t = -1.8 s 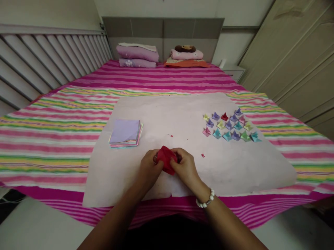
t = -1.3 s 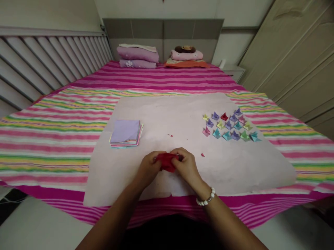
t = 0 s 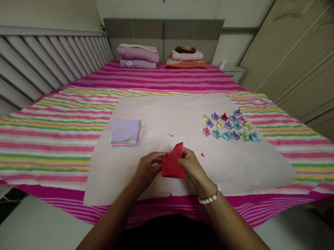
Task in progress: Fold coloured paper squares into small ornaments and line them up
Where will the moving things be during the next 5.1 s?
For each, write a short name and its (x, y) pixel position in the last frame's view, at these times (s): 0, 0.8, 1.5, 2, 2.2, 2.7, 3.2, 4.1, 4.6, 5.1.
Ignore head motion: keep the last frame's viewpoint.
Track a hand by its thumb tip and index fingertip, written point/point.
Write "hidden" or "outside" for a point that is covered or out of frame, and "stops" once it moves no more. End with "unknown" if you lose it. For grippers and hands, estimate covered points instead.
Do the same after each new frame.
red origami paper: (173, 163) (173, 165) (175, 160) (169, 150) (170, 151) (170, 151) (169, 153) (169, 154) stops
left hand: (165, 164)/(168, 155) (166, 165)/(167, 164) (169, 167)/(169, 161) (168, 160)/(166, 161) (172, 162)/(172, 158) (165, 156)/(156, 143) (164, 156)/(159, 150) (161, 158)/(161, 162) (162, 159)/(163, 157) (158, 154)/(165, 154)
right hand: (173, 159)/(174, 156) (171, 160)/(171, 157) (167, 162)/(170, 162) (171, 159)/(171, 153) (169, 158)/(172, 159) (173, 157)/(176, 153) (175, 157)/(175, 145) (176, 159)/(175, 145) (177, 160)/(175, 158) (176, 160)/(173, 160)

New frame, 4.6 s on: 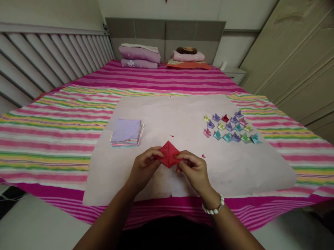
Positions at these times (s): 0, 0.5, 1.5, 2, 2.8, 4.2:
red origami paper: (169, 155) (169, 156) (169, 158) (169, 164) (165, 155) (169, 166)
left hand: (163, 160)/(163, 157) (159, 154)/(166, 154) (166, 162)/(169, 155) (168, 164)/(168, 165) (167, 157)/(167, 154) (167, 160)/(164, 162)
right hand: (178, 161)/(176, 159) (177, 160)/(174, 161) (173, 161)/(172, 153) (171, 163)/(172, 166) (175, 158)/(174, 159) (172, 156)/(173, 162)

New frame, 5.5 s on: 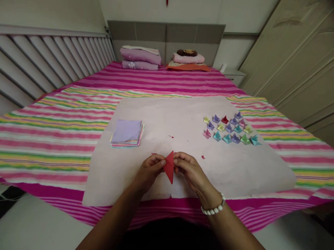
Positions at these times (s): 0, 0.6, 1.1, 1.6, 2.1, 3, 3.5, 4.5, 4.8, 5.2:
red origami paper: (170, 166) (169, 166) (170, 162) (169, 159) (167, 159) (163, 158) (165, 157) (166, 161) stops
left hand: (168, 160)/(165, 163) (166, 160)/(165, 162) (164, 156)/(161, 154) (167, 161)/(168, 154) (165, 162)/(167, 151) (167, 162)/(171, 157) (167, 161)/(168, 150) (164, 161)/(169, 158) (163, 161)/(166, 156) (162, 162)/(166, 157)
right hand: (173, 160)/(171, 160) (171, 161)/(170, 161) (173, 164)/(175, 165) (171, 162)/(169, 166) (169, 160)/(168, 164) (168, 164)/(160, 163) (170, 166)/(162, 158) (173, 161)/(172, 160) (172, 164)/(172, 164) (167, 166)/(168, 158)

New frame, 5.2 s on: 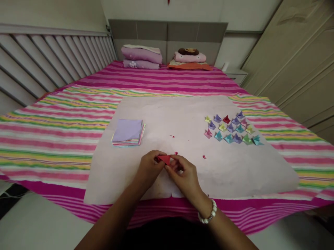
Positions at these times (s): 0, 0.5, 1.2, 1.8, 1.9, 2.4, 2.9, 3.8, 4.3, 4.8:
red origami paper: (166, 160) (169, 158) (168, 158) (170, 160) (170, 160) (171, 162) (174, 161) (166, 154) stops
left hand: (163, 161)/(167, 156) (168, 159)/(168, 150) (169, 163)/(168, 150) (166, 165)/(173, 158) (166, 165)/(174, 158) (167, 161)/(169, 150) (164, 165)/(174, 163) (170, 159)/(167, 161) (168, 158)/(170, 158) (170, 160)/(172, 161)
right hand: (167, 166)/(169, 157) (173, 161)/(168, 161) (173, 159)/(169, 159) (175, 161)/(169, 158) (175, 161)/(170, 158) (175, 160)/(171, 156) (174, 160)/(173, 157) (174, 154)/(168, 157) (172, 160)/(168, 154) (174, 161)/(174, 164)

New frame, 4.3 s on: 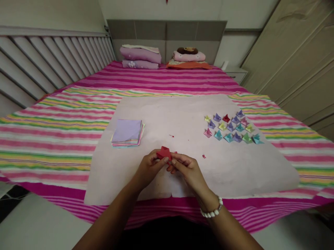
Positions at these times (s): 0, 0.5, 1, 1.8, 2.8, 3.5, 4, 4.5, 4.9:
red origami paper: (164, 153) (167, 153) (168, 154) (170, 154) (171, 151) (170, 156) stops
left hand: (168, 158)/(169, 158) (169, 160)/(172, 161) (171, 160)/(172, 159) (162, 155)/(176, 161) (174, 157)/(173, 155) (173, 162)/(164, 149) (175, 159)/(173, 157) (171, 152)/(171, 156) (169, 155)/(162, 146)
right hand: (171, 160)/(168, 154) (174, 161)/(174, 163) (173, 164)/(174, 166) (177, 161)/(178, 166) (172, 159)/(174, 162) (174, 159)/(171, 153) (168, 167)/(168, 164) (167, 164)/(165, 170) (168, 162)/(169, 170)

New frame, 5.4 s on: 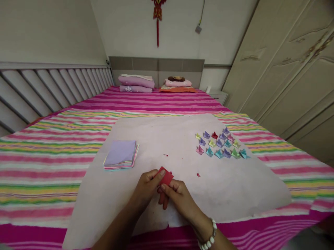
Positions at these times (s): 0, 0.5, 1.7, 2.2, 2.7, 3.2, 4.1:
red origami paper: (166, 177) (167, 177) (166, 183) (166, 185) (165, 181) (165, 181) (168, 183)
left hand: (166, 170)/(162, 186) (167, 180)/(162, 176) (166, 185)/(165, 183) (165, 187)/(165, 184) (167, 185)/(165, 187) (162, 183)/(158, 184) (164, 185)/(168, 184)
right hand: (161, 183)/(159, 195) (165, 185)/(163, 195) (169, 187)/(168, 176) (170, 186)/(168, 183) (171, 185)/(167, 188) (170, 182)/(173, 160) (167, 184)/(167, 184)

